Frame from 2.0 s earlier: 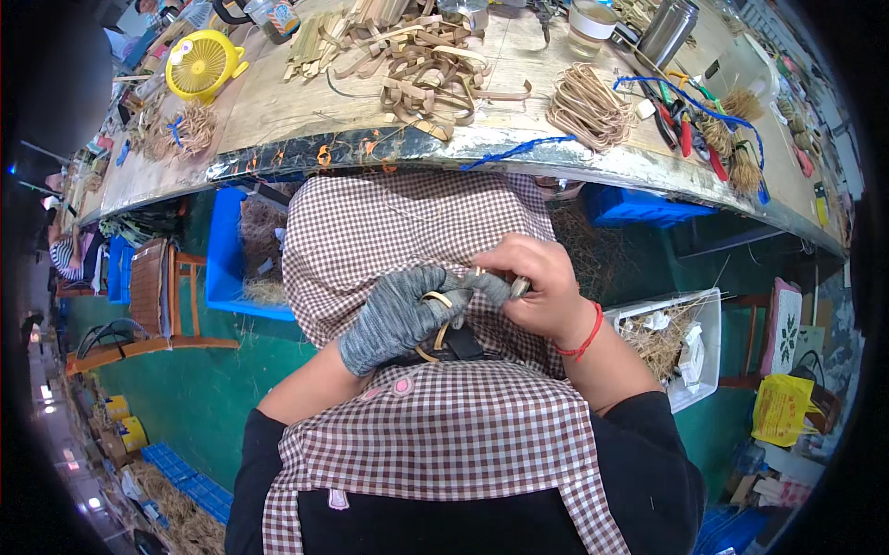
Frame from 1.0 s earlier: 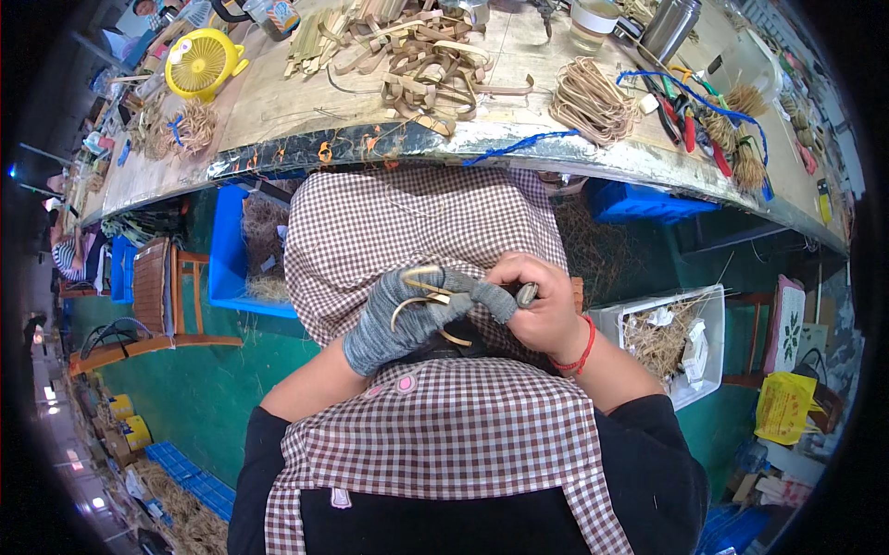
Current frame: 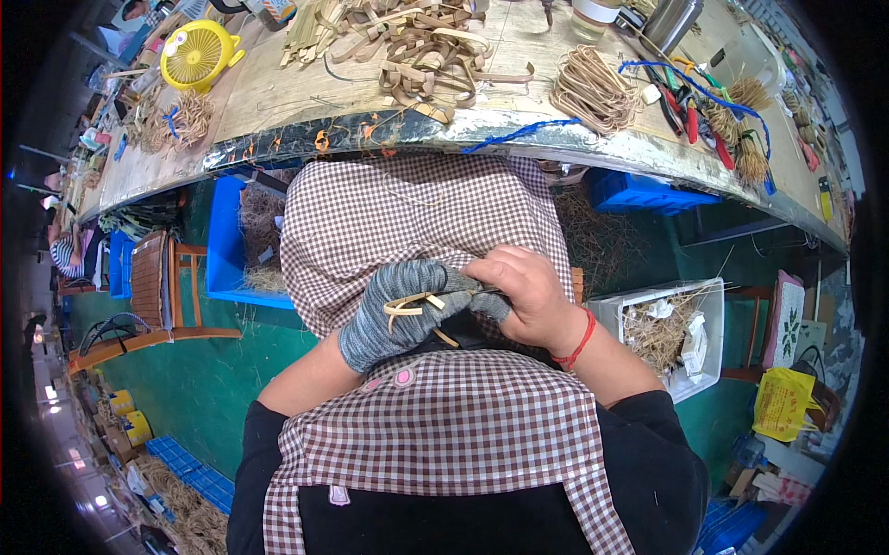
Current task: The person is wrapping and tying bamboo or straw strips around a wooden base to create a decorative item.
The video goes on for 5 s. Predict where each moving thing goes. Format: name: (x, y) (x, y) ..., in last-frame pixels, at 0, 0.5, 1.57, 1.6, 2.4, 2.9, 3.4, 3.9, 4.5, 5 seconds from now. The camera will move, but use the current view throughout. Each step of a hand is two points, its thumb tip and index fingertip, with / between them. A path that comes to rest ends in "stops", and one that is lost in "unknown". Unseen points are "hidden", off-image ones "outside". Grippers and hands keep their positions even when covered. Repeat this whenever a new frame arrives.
small metal-handled knife: (490, 289) (489, 287) (494, 277) (494, 277) (506, 287) (635, 94) (572, 203) (497, 298) (515, 287) (488, 290)
thin curved bamboo strip: (420, 296) (440, 289) (484, 280) (485, 280) (426, 284) (596, 75) hidden hidden hidden hidden
thin curved bamboo strip: (443, 336) (440, 307) (394, 306) (396, 307) (423, 335) (424, 307) (431, 313) (426, 312) (421, 275) (410, 290)
left hand: (463, 303)/(462, 286) (460, 303)/(463, 277) (453, 291)/(457, 284) (448, 283)/(447, 279) (448, 288)/(453, 286) (454, 268)/(464, 260) (442, 259)/(451, 242) (442, 264)/(447, 240) (464, 294)/(467, 282) (452, 308)/(465, 292)
right hand: (486, 298)/(469, 271) (490, 289)/(470, 263) (484, 288)/(489, 270) (488, 284)/(492, 267) (466, 304)/(463, 278) (638, 104)/(630, 81) (551, 199)/(540, 179) (492, 298)/(476, 278) (491, 294)/(483, 273) (479, 294)/(472, 270)

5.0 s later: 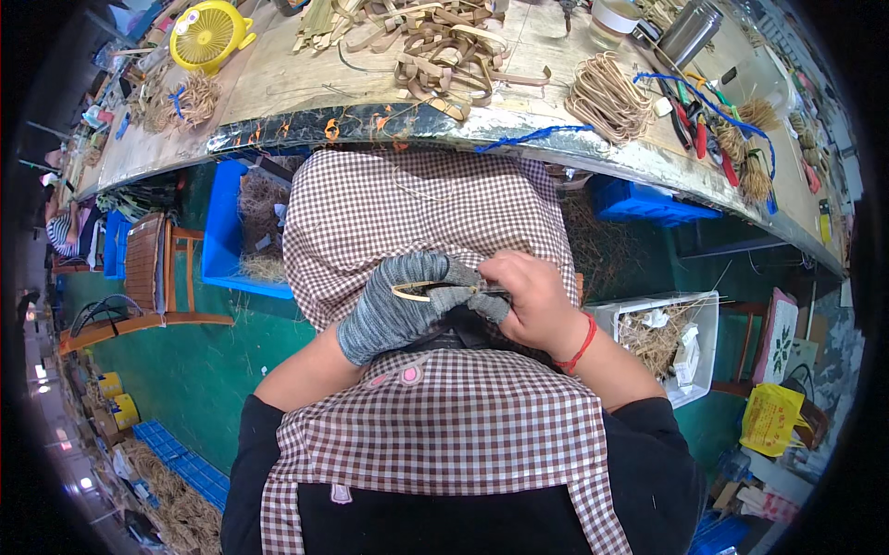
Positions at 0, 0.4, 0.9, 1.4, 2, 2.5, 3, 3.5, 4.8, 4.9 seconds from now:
small metal-handled knife: (496, 290) (494, 290) (489, 293) (501, 281) (524, 261) (504, 278) (506, 273) (497, 278) (597, 200) (615, 176)
thin curved bamboo strip: (417, 286) (418, 285) (422, 292) (455, 283) (476, 273) (491, 283) (503, 275) (473, 310) (552, 171) (578, 149)
left hand: (458, 307)/(473, 291) (459, 307)/(474, 294) (456, 306)/(465, 291) (451, 293)/(452, 278) (452, 289)/(457, 283) (478, 301)/(480, 288) (460, 291)/(457, 287) (462, 272)/(461, 281) (465, 257)/(468, 283) (463, 257)/(467, 283)
right hand: (486, 293)/(481, 269) (497, 297)/(478, 272) (493, 295)/(479, 271) (505, 288)/(490, 261) (512, 273)/(507, 252) (489, 297)/(488, 269) (491, 286)/(496, 261) (481, 286)/(488, 257) (551, 204)/(547, 195) (583, 169)/(578, 158)

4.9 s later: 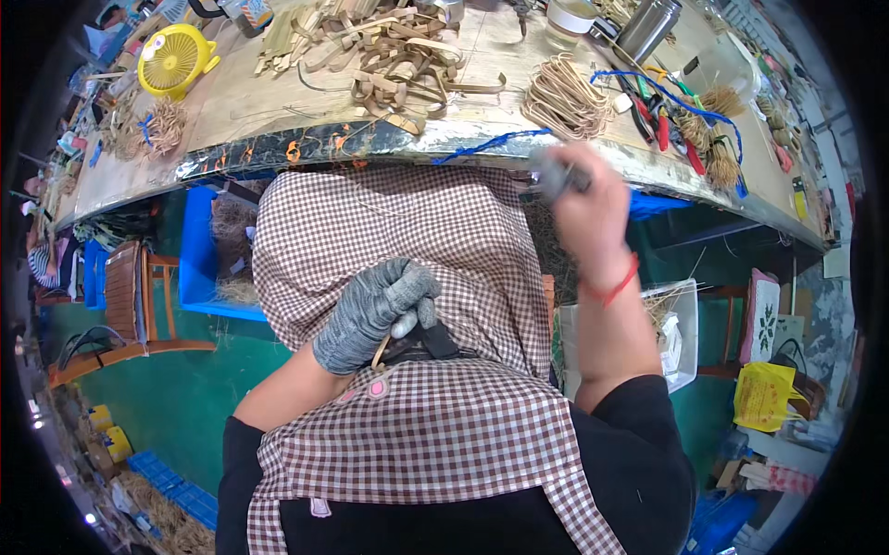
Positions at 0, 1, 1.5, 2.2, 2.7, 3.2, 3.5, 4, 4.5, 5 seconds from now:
small metal-handled knife: (575, 179) (459, 227) (468, 217) (458, 267) (433, 287) (399, 267) (384, 259) (420, 247) (468, 278) (454, 333)
wide curved bamboo strip: hidden (409, 213) (409, 235) (381, 288) (363, 303) (344, 281) (332, 265) (354, 249) (393, 270) (389, 346)
left hand: (426, 271)/(433, 296) (401, 173)/(382, 130) (400, 210)/(384, 148) (420, 307)/(424, 286) (401, 319)/(411, 296) (368, 292)/(378, 276) (356, 270)/(362, 274) (386, 249)/(391, 253) (431, 296)/(448, 283) (418, 352)/(436, 332)
right hand: (542, 175)/(537, 165) (441, 245)/(427, 226) (445, 248)/(440, 247) (425, 280)/(423, 272) (427, 300)/(417, 280) (403, 278)/(384, 257) (386, 269)/(372, 247) (420, 258)/(403, 234) (452, 286)/(449, 263) (461, 341)/(444, 318)

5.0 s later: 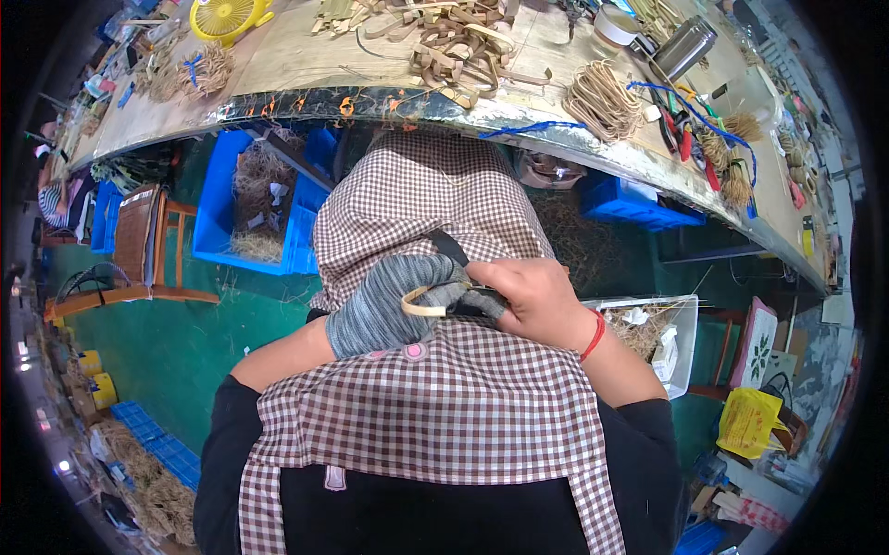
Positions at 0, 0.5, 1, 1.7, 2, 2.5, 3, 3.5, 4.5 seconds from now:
small metal-handled knife: (482, 289) (485, 293) (493, 291) (504, 289) (497, 299) (485, 315) (531, 282) (531, 297) (490, 295)
wide curved bamboo strip: (420, 294) (421, 287) (459, 281) (519, 299) (527, 286) (436, 224) (451, 242) (434, 279) (446, 311)
left hand: (446, 303)/(465, 285) (458, 317)/(480, 296) (457, 286)/(458, 274) (467, 303)/(473, 281) (471, 297)/(475, 273) (461, 222)/(463, 203) (459, 244)/(463, 228) (475, 307)/(490, 289) (462, 299)/(466, 288)
right hand: (487, 298)/(475, 273) (479, 308)/(472, 277) (486, 298)/(497, 282) (482, 299)/(498, 283) (475, 310)/(481, 290) (464, 349)/(473, 334) (497, 278)/(499, 261) (492, 295)/(499, 282) (491, 299)/(483, 276)

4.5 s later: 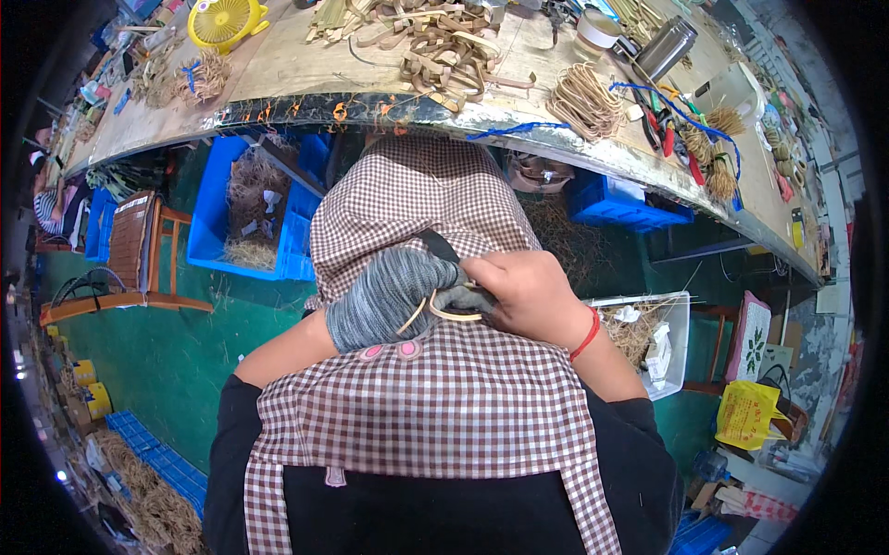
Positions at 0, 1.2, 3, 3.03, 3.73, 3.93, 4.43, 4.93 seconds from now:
small metal-handled knife: (479, 289) (499, 272) (635, 102) (640, 105) (499, 262) (504, 266) (486, 285) (477, 287)
wide curved bamboo strip: (436, 305) (506, 276) (600, 86) (600, 86) hidden hidden hidden hidden
thin split bamboo strip: (413, 316) (392, 308) (382, 253) (378, 252) (396, 249) (406, 260) (415, 284) (418, 301)
left hand: (451, 293)/(455, 282) (458, 287)/(464, 265) (441, 228)/(453, 230) (437, 225)/(450, 224) (446, 251)/(451, 210) (458, 285)/(465, 259) (456, 295)/(461, 285) (452, 293)/(457, 283)
right hand: (480, 293)/(472, 270) (480, 284)/(492, 266) (626, 102)/(629, 91) (629, 101)/(632, 91) (473, 265)/(463, 249) (470, 273)/(462, 257) (481, 288)/(472, 266) (480, 291)/(466, 268)

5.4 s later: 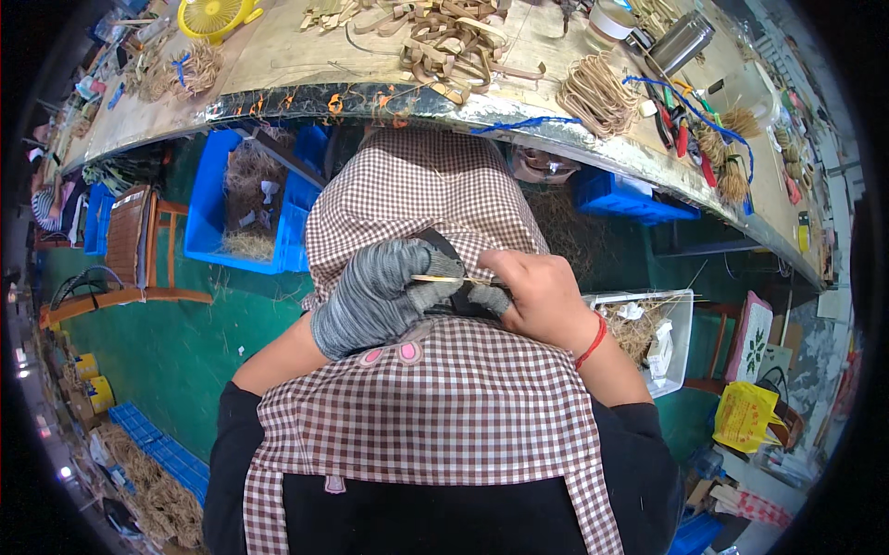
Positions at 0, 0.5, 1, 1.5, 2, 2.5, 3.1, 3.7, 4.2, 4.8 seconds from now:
small metal-handled knife: (495, 282) (516, 269) (510, 269) (505, 269) (499, 270) (477, 271) (505, 269) (656, 107) (599, 156) (485, 249)
thin split bamboo strip: (447, 279) (476, 278) (485, 287) (500, 283) (493, 271) (418, 284) (419, 258) (625, 90) hidden hidden
brown hooked bamboo strip: (521, 74) (521, 74) (521, 74) (521, 74) (521, 74) (521, 74) (521, 74) (521, 74) (516, 80) (426, 217)
left hand: (446, 293)/(453, 268) (450, 289)/(462, 281) (463, 298)/(482, 285) (455, 297)/(467, 283) (453, 265)/(448, 267) (462, 255)/(464, 278) (457, 275)/(455, 287) (428, 222)/(444, 249) (416, 211)/(435, 235) (434, 232)/(446, 218)
right hand: (493, 291)/(484, 265) (512, 291)/(507, 256) (470, 295)/(483, 262) (467, 299)/(478, 265) (481, 281)/(493, 254) (469, 277)/(477, 247) (471, 277)/(466, 267) (646, 111)/(647, 93) (532, 99)/(538, 90) (465, 248)/(452, 223)

